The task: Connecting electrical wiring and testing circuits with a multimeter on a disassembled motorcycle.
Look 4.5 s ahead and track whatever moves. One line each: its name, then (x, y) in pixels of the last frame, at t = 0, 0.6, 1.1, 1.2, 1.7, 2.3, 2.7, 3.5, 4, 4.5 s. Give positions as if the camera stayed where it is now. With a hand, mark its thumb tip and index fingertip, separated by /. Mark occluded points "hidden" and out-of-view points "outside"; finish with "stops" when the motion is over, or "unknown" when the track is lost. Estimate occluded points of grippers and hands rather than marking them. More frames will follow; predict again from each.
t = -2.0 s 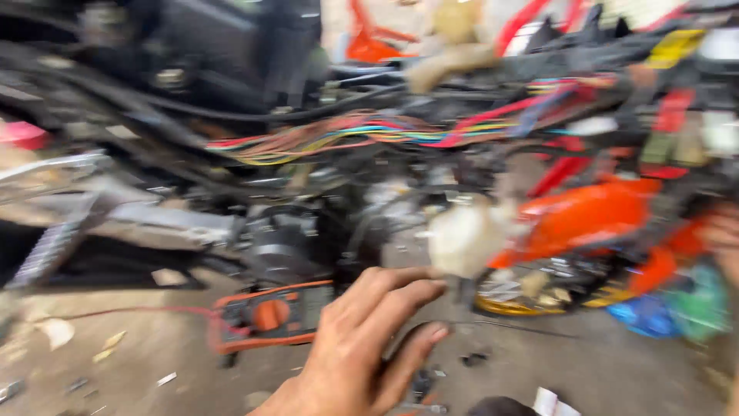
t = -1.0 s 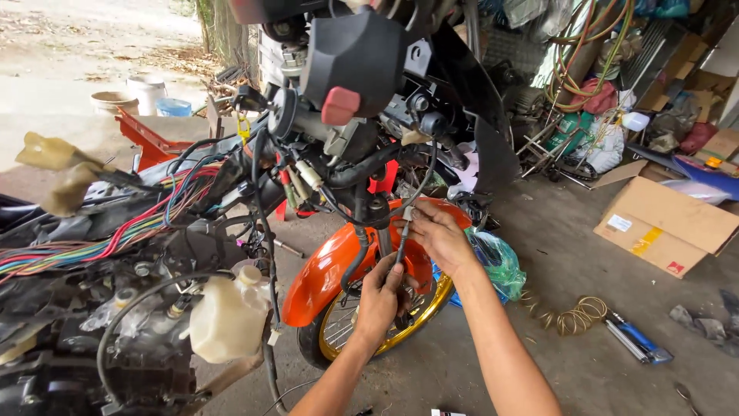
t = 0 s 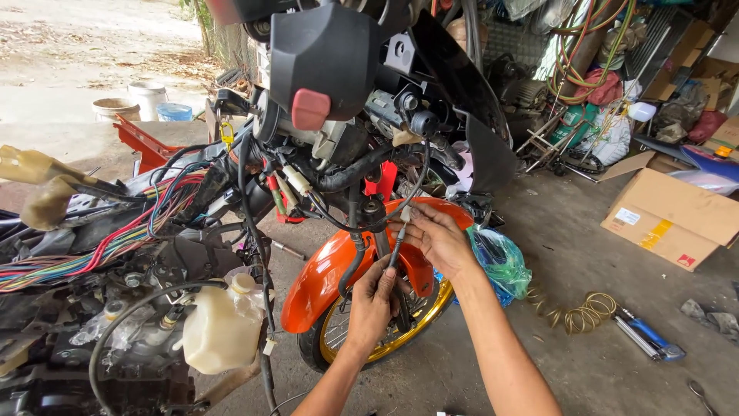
small translucent wire connector: (406, 215) (405, 217) (409, 211) (410, 210) (409, 211) (402, 219) (404, 217) (390, 219) stops
right hand: (412, 214)/(402, 207) (406, 223)/(398, 207) (414, 205)/(404, 207) (415, 205)/(404, 206) (413, 206)/(403, 206) (401, 213)/(395, 216) (405, 180)/(407, 179) (403, 169)/(403, 171) (405, 179)/(407, 185) (409, 181)/(405, 181)

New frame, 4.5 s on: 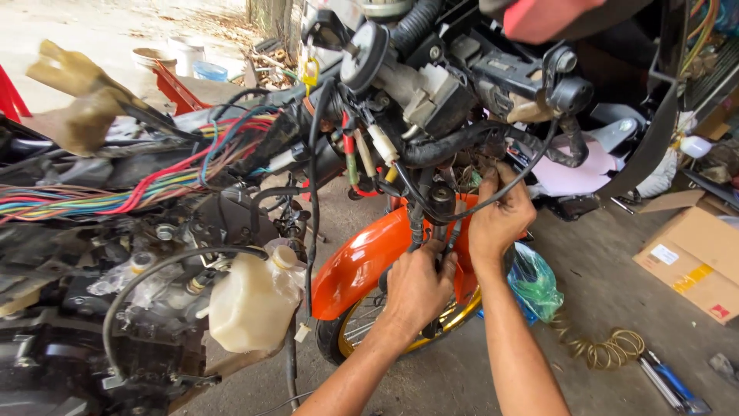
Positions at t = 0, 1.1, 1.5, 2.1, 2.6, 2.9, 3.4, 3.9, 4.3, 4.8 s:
black multimeter probe with lead: (448, 244) (446, 241) (446, 238) (453, 252) (451, 254) (450, 253) (456, 252) (463, 251) (459, 246) (455, 246)
small translucent wire connector: (461, 208) hidden hidden hidden (454, 220) (455, 222) (467, 218) (472, 217) (480, 214) (465, 213)
left hand: (455, 257)/(446, 251) (449, 253)/(441, 255) (453, 247)/(445, 257) (456, 265)/(456, 280) (452, 270)/(455, 293) (451, 269)/(453, 294) (458, 266)/(454, 290) (466, 264)/(465, 281) (463, 260)/(463, 273) (457, 258)/(461, 279)
right hand: (491, 171)/(486, 169) (502, 178)/(488, 179) (496, 177)/(486, 178) (463, 193)/(461, 183) (484, 178)/(480, 174) (467, 193)/(478, 166) (486, 205)/(481, 188) (483, 199)/(477, 194) (502, 172)/(493, 165) (499, 174)/(483, 172)

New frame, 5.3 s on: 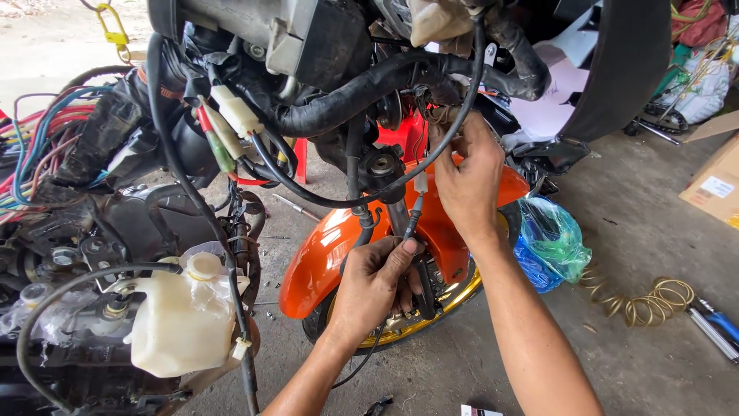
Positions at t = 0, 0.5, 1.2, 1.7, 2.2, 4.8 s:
black multimeter probe with lead: (412, 225) (413, 224) (412, 222) (411, 223) (411, 226) outside
left hand: (412, 240)/(423, 269) (413, 240)/(422, 273) (408, 243)/(412, 281) (409, 241)/(414, 279) (408, 245)/(413, 280) outside
right hand: (438, 129)/(435, 121) (432, 119)/(432, 116) (434, 122)/(422, 128) (440, 118)/(423, 127) (428, 174)/(418, 182) (453, 200)/(437, 185)

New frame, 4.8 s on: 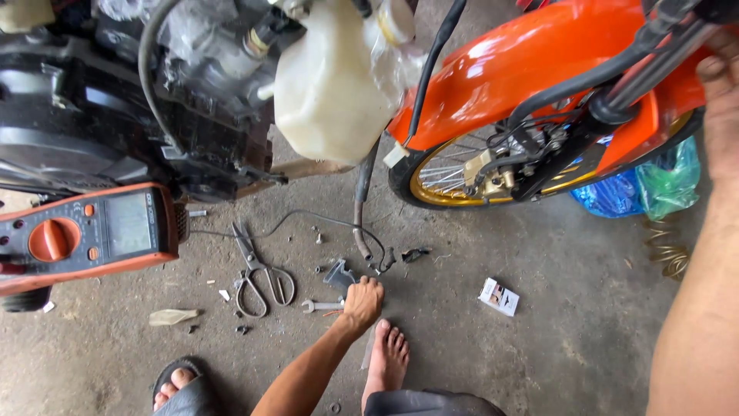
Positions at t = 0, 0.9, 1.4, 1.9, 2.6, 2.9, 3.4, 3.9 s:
short red jumper wire: (333, 313) outside outside outside outside outside outside outside
left hand: (379, 294)/(379, 293) outside outside outside outside outside outside outside
right hand: outside/(732, 15) outside outside outside outside outside outside outside

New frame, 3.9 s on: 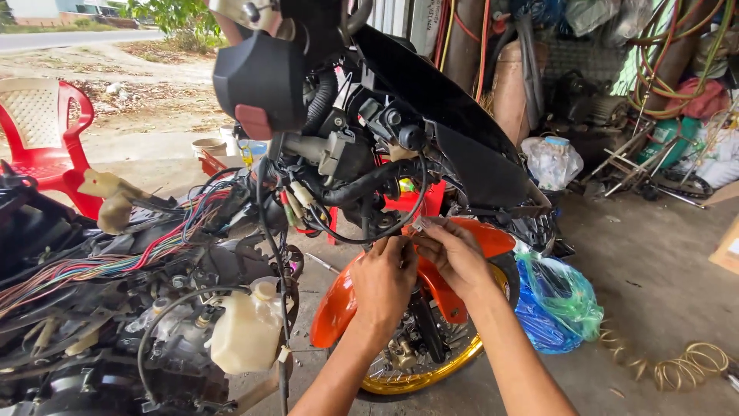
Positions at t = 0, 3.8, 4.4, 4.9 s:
short red jumper wire: (409, 236) (393, 415) hidden hidden
left hand: (407, 249)/(408, 248) outside outside/(429, 415) (413, 406)/(418, 401)
right hand: (422, 223)/(422, 221) (401, 401)/(402, 398) (467, 383)/(458, 383) (431, 383)/(423, 385)

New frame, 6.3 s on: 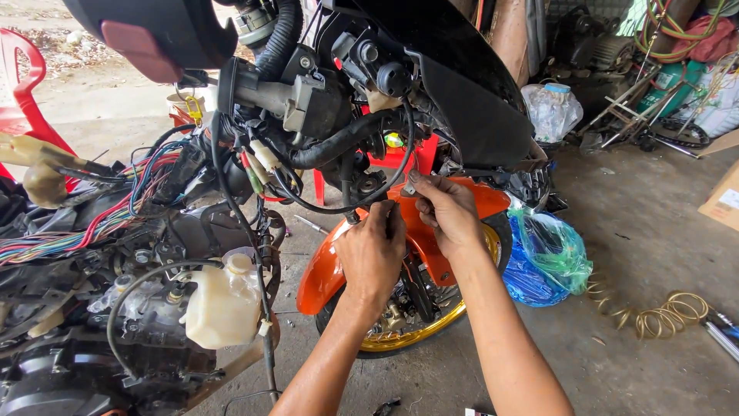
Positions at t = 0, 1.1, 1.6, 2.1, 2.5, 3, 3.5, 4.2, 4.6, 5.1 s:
short red jumper wire: (394, 202) (393, 197) (399, 223) (405, 210) (407, 196) (407, 195) (408, 195) hidden hidden hidden
left hand: (394, 214)/(392, 209) (393, 207)/(391, 203) (360, 273)/(408, 234) (403, 230)/(406, 229) (405, 211)/(401, 215) (406, 206)/(403, 212) (411, 200)/(401, 206) (409, 204)/(402, 201) (341, 312)/(327, 285) outside
right hand: (410, 176)/(417, 187) (399, 177)/(405, 182) (414, 183)/(411, 186) (411, 171)/(422, 186) (416, 171)/(426, 188) (412, 170)/(423, 188) (411, 175)/(416, 186) (419, 192)/(419, 176) (417, 189)/(410, 172) (423, 178)/(414, 167)

